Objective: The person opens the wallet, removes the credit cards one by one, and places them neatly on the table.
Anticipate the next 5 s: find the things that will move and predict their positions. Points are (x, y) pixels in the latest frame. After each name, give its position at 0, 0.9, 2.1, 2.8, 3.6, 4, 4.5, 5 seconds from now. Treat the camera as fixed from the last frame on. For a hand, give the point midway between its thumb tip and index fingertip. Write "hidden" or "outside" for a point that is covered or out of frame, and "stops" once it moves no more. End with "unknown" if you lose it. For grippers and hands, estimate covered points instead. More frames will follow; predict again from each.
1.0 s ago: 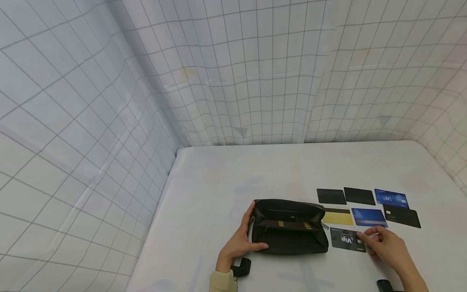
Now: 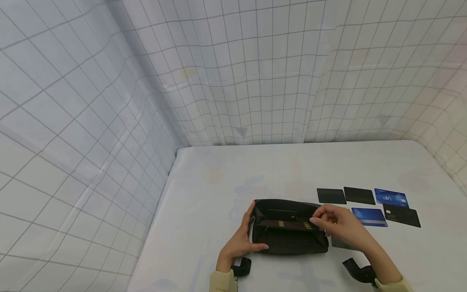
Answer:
black chip card: hidden (282, 213) (283, 214) (282, 216) (282, 218) (280, 223) (281, 224) (279, 219)
right hand: (305, 220) (277, 213) (281, 213) (280, 215) (279, 217) (278, 223) (278, 224) (276, 219)

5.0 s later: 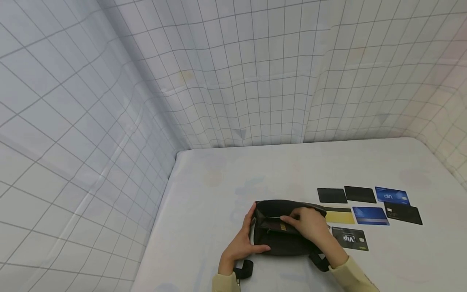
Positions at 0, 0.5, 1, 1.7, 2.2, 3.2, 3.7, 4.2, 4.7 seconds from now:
black chip card: (280, 220) (280, 220) (281, 218) (281, 218) (284, 218) (285, 219) (284, 218) (285, 217) (293, 213)
right hand: (277, 220) (276, 220) (275, 218) (279, 217) (282, 215) (286, 221) (288, 221) (288, 217) (293, 210)

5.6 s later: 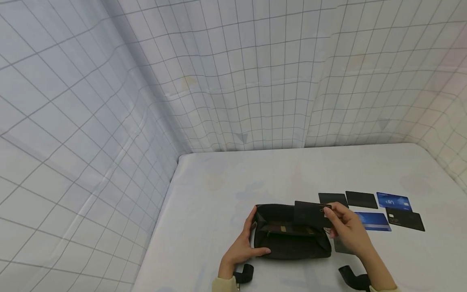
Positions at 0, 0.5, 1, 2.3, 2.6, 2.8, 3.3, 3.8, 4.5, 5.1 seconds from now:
black chip card: (313, 214) (328, 212) (353, 214) (389, 238) (393, 243) (394, 245) (394, 247) stops
right hand: (316, 212) (331, 210) (356, 212) (392, 233) (395, 238) (394, 238) unknown

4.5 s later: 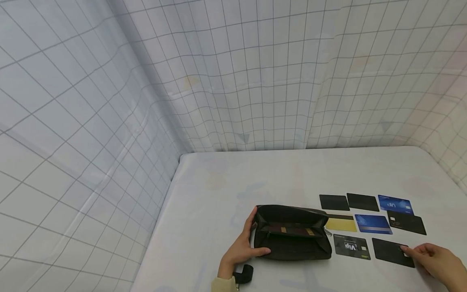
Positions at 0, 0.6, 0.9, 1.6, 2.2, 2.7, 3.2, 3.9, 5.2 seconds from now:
brown zip wallet: hidden hidden hidden hidden hidden (293, 233) (292, 233) (292, 231) (291, 220)
right hand: (400, 252) (400, 253) (400, 253) (399, 251) (400, 250) (373, 215) (313, 223) (301, 235) (301, 223)

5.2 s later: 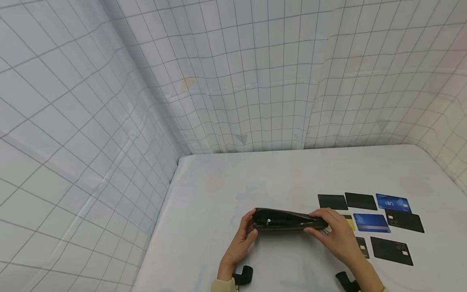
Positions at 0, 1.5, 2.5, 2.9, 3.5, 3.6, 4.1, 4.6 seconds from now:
right hand: (299, 223) (307, 224) (305, 217) (306, 216) (305, 221) stops

